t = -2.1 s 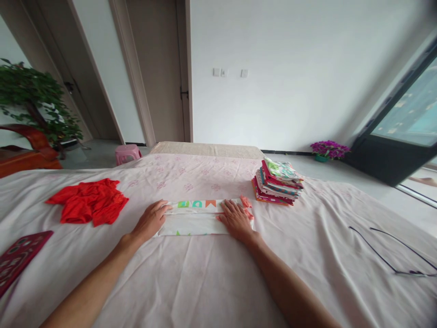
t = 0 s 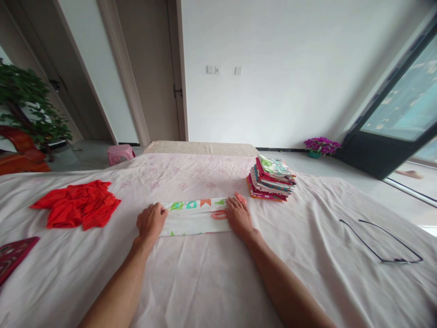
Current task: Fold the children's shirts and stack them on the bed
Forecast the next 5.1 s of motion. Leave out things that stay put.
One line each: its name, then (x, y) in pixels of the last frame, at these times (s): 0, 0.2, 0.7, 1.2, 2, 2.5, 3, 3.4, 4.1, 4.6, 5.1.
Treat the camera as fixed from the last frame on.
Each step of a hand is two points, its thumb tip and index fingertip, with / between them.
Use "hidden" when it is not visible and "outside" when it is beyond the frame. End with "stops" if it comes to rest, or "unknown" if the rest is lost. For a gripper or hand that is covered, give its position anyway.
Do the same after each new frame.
white shirt with green and orange print: (198, 217) (198, 216) (198, 217) (205, 217) (216, 215) (215, 215) (210, 216) (220, 213) (236, 213) (235, 210) (230, 213)
left hand: (165, 210)/(162, 211) (163, 211)/(154, 207) (163, 212)/(157, 213) unknown

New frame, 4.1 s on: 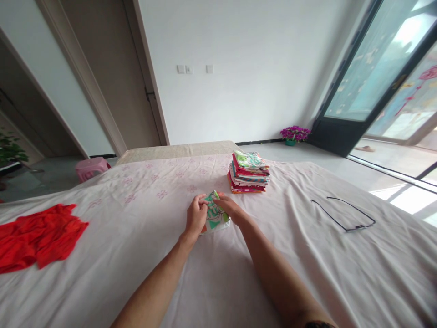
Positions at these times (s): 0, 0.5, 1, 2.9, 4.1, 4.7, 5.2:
white shirt with green and orange print: (216, 212) (215, 210) (211, 213) (208, 215) (247, 154) (249, 155) (246, 160)
left hand: (205, 205)/(206, 196) (217, 215)/(214, 204) (180, 217)/(183, 207) (162, 226)/(168, 218) (165, 224)/(170, 217) stops
right hand: (213, 198)/(211, 203) (222, 202)/(221, 193) (223, 199)/(226, 198) (211, 207)/(211, 205) (251, 145)/(250, 145) (252, 150)/(254, 151) (240, 152)/(238, 147)

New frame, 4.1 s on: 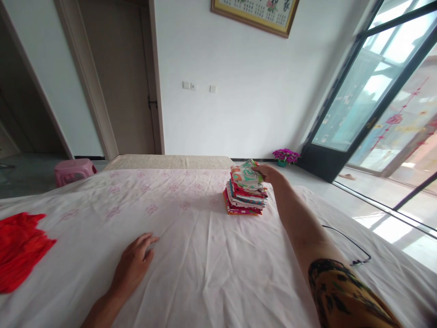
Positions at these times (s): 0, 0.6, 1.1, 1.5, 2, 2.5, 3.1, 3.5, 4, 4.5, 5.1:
left hand: (151, 248)/(158, 239) (150, 248)/(157, 239) (152, 247)/(158, 238) (152, 248)/(158, 238) (151, 248)/(158, 239) (151, 248)/(158, 239) (151, 248)/(158, 239) (151, 248)/(158, 239) (151, 249)/(158, 239) (147, 249)/(155, 239) (23, 262)/(8, 257)
right hand: (251, 166)/(249, 166) (251, 170)/(253, 172) (240, 171)/(237, 167) (233, 179)/(233, 173) (254, 166)/(249, 170) (261, 192)/(259, 179) (261, 191)/(256, 178) (252, 170)/(251, 162) (238, 183)/(237, 174) (207, 224)/(205, 212) (206, 235)/(204, 224)

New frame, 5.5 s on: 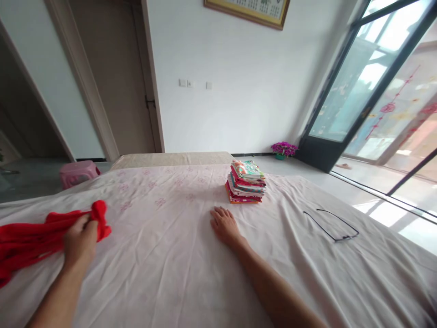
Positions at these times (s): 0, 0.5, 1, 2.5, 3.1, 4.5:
red short-sleeved child's shirt: (100, 234) (148, 230) (144, 235) (144, 236) (138, 232) (155, 241)
right hand: (212, 221)/(211, 212) (213, 221)/(211, 212) (215, 219)/(212, 212) (215, 220)/(212, 212) (215, 222)/(212, 215) (200, 236)/(200, 240)

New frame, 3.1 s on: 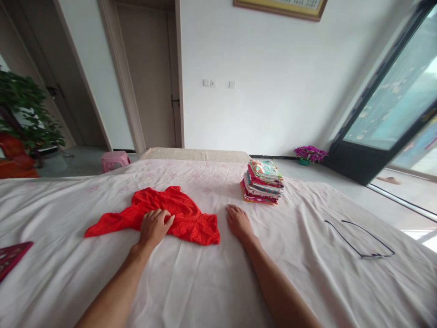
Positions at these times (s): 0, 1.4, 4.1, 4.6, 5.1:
red short-sleeved child's shirt: (165, 210) (177, 219) (193, 233) (194, 226) (195, 226)
right hand: (229, 215)/(226, 209) (214, 224)/(214, 228) (230, 179)/(230, 184) (226, 188)/(227, 182) (227, 193)/(226, 190)

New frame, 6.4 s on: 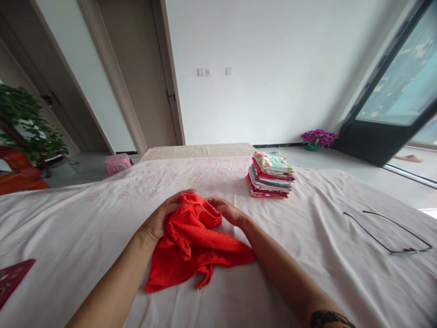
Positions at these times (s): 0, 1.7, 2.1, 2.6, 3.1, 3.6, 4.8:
red short-sleeved child's shirt: (193, 239) (196, 237) (197, 215) stops
left hand: (185, 206)/(193, 193) (161, 189)/(162, 190) (172, 177)/(172, 173) (179, 207)/(177, 198) (168, 262)/(174, 251) (156, 266)/(167, 263) (189, 229)/(190, 231)
right hand: (212, 212)/(203, 206) (226, 178)/(227, 179) unknown

